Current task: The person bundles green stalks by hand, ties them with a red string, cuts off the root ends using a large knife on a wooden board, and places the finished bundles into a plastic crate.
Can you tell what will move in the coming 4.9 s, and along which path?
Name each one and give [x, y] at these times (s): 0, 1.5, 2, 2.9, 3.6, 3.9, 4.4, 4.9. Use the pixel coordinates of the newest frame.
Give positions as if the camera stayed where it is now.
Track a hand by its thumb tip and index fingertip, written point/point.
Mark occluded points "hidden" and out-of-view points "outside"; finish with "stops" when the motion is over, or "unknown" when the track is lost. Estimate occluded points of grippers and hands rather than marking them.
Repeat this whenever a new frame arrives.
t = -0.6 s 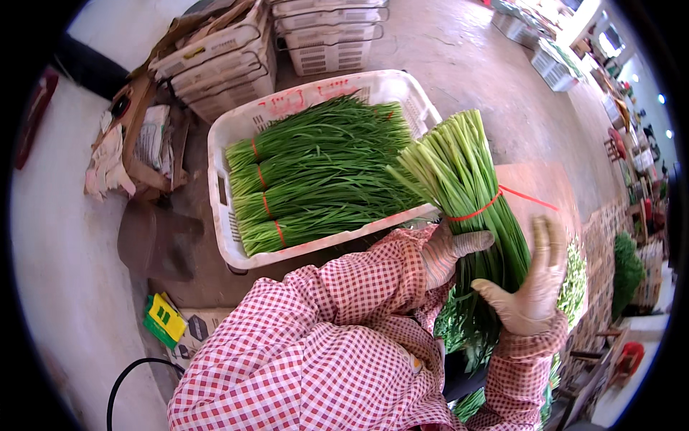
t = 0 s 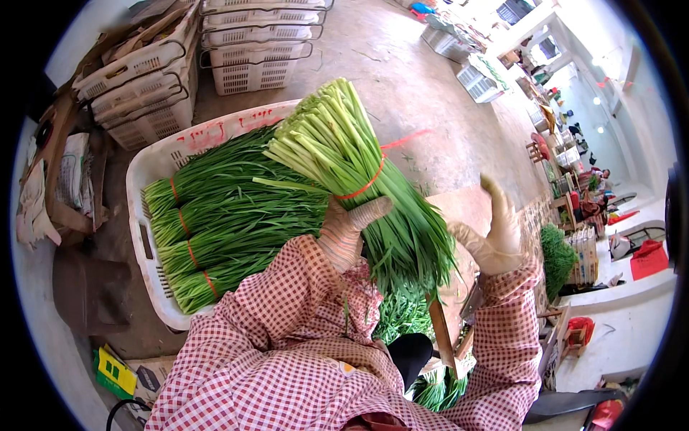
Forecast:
bundle of green stalks tied with red string: [368, 194] [374, 246] [361, 238] [358, 222] [194, 161] [196, 157] [199, 168] [200, 171]
left hand: [395, 209]/[385, 172] [319, 218]/[304, 189] [192, 174]/[176, 177] [203, 183]/[196, 182] [206, 186]/[198, 191] [211, 190]/[201, 192] [213, 196]/[201, 191] [212, 196]/[198, 190]
right hand: [441, 241]/[482, 180] [377, 269]/[389, 217] [373, 268]/[380, 225] [382, 246]/[375, 203] [242, 175]/[237, 152] [196, 172]/[184, 150] [196, 176]/[181, 164] [189, 186]/[182, 168]

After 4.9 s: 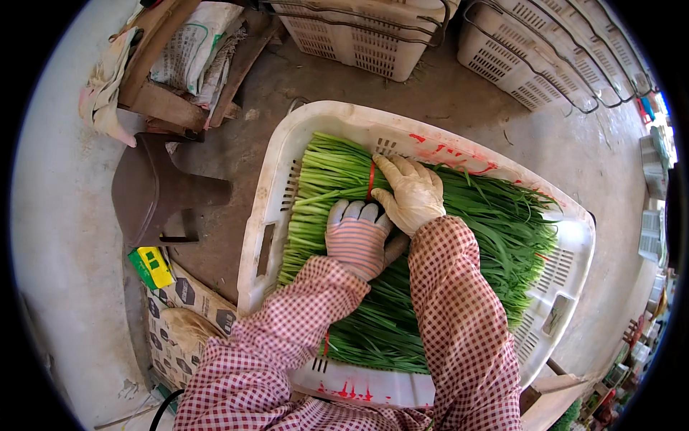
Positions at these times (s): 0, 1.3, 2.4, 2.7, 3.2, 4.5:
bundle of green stalks tied with red string: [407, 189] [419, 192] [486, 222] [486, 222] hidden hidden
left hand: [401, 238]/[387, 211] [367, 174]/[356, 143] [497, 232]/[504, 197] [479, 215]/[485, 180] [513, 361]/[534, 359] outside
right hand: [377, 195]/[380, 157] [449, 219]/[473, 185] outside outside [298, 426]/[302, 427] outside

